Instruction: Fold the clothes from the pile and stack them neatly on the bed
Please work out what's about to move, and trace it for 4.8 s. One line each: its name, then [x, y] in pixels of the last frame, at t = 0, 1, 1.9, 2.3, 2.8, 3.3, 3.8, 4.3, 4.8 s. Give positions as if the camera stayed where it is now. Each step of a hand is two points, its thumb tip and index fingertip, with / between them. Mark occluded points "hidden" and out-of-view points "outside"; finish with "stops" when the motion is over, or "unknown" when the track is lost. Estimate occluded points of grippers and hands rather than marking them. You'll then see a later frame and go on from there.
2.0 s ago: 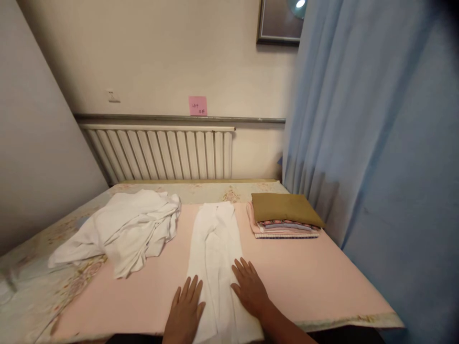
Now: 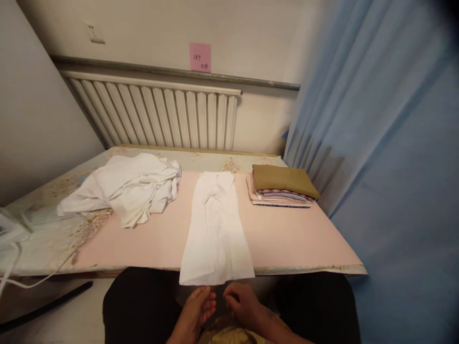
left hand: [213, 286]/[210, 291] [208, 278]/[204, 291] unknown
right hand: [227, 299]/[225, 304] [218, 284]/[218, 294] [212, 296]/[207, 304] [226, 295]/[216, 294] [232, 245]/[228, 231] stops

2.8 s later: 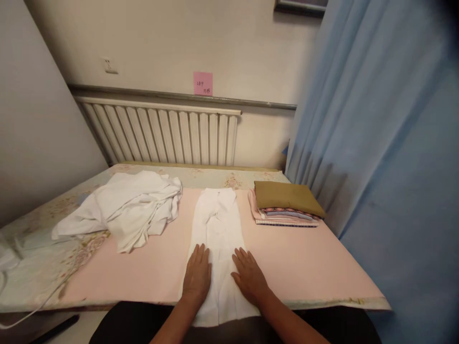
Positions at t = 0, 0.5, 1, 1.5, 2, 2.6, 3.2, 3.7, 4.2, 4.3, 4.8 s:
left hand: [208, 263]/[209, 251] [209, 262]/[207, 248] [208, 262]/[206, 249] [208, 262]/[206, 249] [210, 256]/[209, 244] [225, 263]/[225, 247] [223, 282]/[227, 264] [218, 294]/[223, 276] [185, 269]/[187, 269] [185, 268]/[187, 270] [186, 284]/[186, 289]
right hand: [236, 271]/[232, 255] [237, 272]/[232, 256] [237, 271]/[232, 257] [237, 271]/[232, 257] [234, 270]/[231, 257] [234, 270]/[231, 257] [235, 270]/[232, 257] [235, 270]/[232, 256] [239, 269]/[235, 254] [242, 264]/[241, 248] [247, 268]/[244, 272]

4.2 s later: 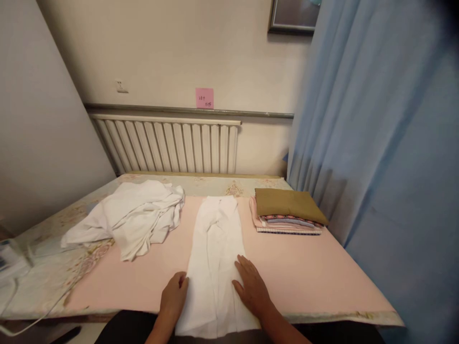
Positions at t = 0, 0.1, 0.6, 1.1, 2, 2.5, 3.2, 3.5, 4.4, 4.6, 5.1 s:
white shirt: [217, 255] [217, 255] [217, 259] [222, 266] [224, 260] [223, 262] stops
left hand: [185, 278]/[187, 279] [185, 278]/[187, 280] [186, 294]/[186, 299] [185, 322]/[188, 321] [213, 276]/[215, 270] [213, 279]/[215, 277] [214, 269]/[213, 269] [212, 264]/[212, 270] [211, 272]/[211, 264] [204, 271]/[204, 261] [189, 271]/[191, 266]
right hand: [239, 279]/[235, 263] [242, 273]/[242, 257] [247, 278]/[245, 283] [265, 292]/[261, 290] [243, 280]/[232, 268] stops

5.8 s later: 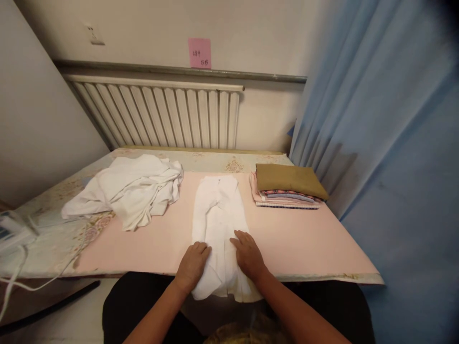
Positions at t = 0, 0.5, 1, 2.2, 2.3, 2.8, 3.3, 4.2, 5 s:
left hand: [208, 254]/[211, 251] [206, 261]/[212, 254] [205, 260]/[210, 253] [205, 261]/[210, 253] [205, 261]/[211, 253] [201, 251]/[205, 250] [207, 246]/[207, 246] [206, 241]/[205, 242] [205, 240]/[205, 242]
right hand: [241, 248]/[231, 240] [240, 248]/[231, 239] [236, 258]/[224, 252] [219, 254]/[218, 246] [219, 254]/[218, 246] [217, 252]/[218, 246] [214, 250]/[220, 245] stops

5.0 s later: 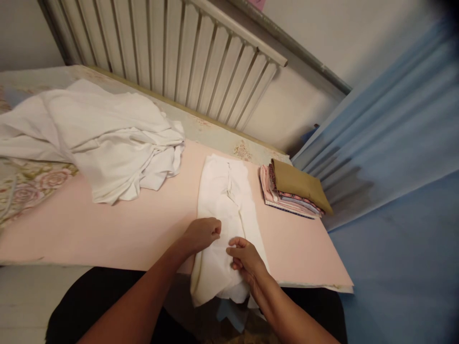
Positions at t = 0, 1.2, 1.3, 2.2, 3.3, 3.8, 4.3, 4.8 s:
left hand: [216, 235]/[216, 237] [218, 220]/[217, 223] [218, 220]/[217, 223] [213, 220]/[216, 206] [214, 225]/[217, 210] [217, 252]/[221, 234] [187, 279]/[215, 260] [185, 273]/[214, 256]
right hand: [228, 250]/[232, 244] [226, 253]/[222, 233] [226, 253]/[222, 233] [241, 225]/[242, 211] [241, 227]/[242, 213] [248, 263]/[248, 242] [283, 290]/[273, 268] [268, 280]/[266, 261]

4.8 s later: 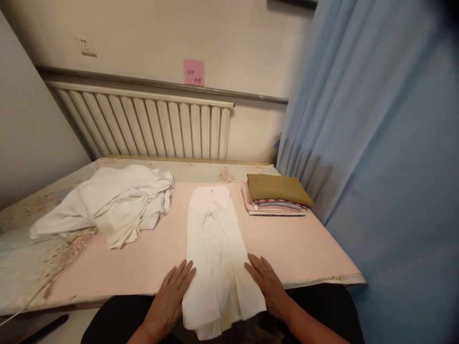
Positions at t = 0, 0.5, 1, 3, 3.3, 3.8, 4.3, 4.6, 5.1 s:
white shirt: [217, 248] [216, 248] [216, 251] [214, 235] stops
left hand: [177, 292]/[197, 270] [186, 293]/[203, 276] [190, 291]/[200, 279] unknown
right hand: [253, 285]/[246, 265] [245, 285]/[234, 272] [246, 282]/[238, 272] [243, 243]/[243, 249] [244, 245]/[243, 250] [246, 251]/[244, 239] [233, 254]/[226, 240] [219, 264]/[216, 248] [228, 262]/[226, 245]

